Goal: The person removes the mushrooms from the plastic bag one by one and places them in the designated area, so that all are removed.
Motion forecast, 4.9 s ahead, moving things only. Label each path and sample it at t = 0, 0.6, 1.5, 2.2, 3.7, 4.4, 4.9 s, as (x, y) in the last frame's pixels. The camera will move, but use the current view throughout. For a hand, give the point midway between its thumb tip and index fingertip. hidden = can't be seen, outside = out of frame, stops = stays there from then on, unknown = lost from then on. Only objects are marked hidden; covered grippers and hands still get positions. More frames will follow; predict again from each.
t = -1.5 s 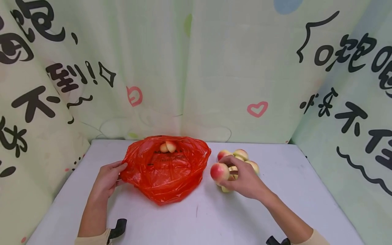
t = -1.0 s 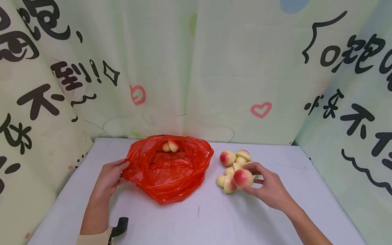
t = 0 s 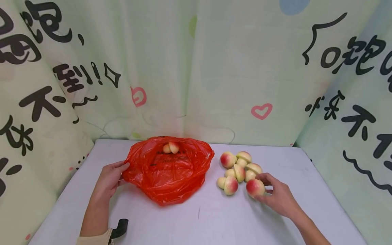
right hand: (258, 185) (256, 186) (255, 187) (247, 175) (192, 149) (180, 143) (175, 145)

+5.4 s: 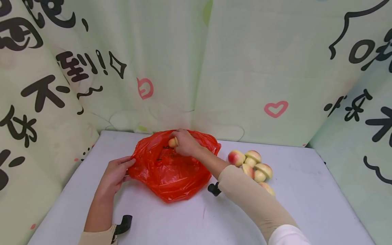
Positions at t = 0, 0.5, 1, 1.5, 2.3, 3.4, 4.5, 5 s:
red-capped toy mushroom: (175, 142) (176, 142) (176, 142) (177, 142) (179, 147) (193, 155) (226, 187) (241, 199)
right hand: (178, 142) (180, 142) (181, 142) (181, 142) (184, 145) (199, 154) (233, 183) (247, 195)

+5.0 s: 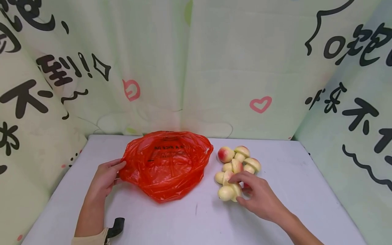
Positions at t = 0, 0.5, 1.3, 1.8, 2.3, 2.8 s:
red-capped toy mushroom: (231, 193) (237, 197) (239, 197) (237, 195) stops
right hand: (237, 189) (242, 194) (243, 195) (242, 192) (240, 194) (238, 192)

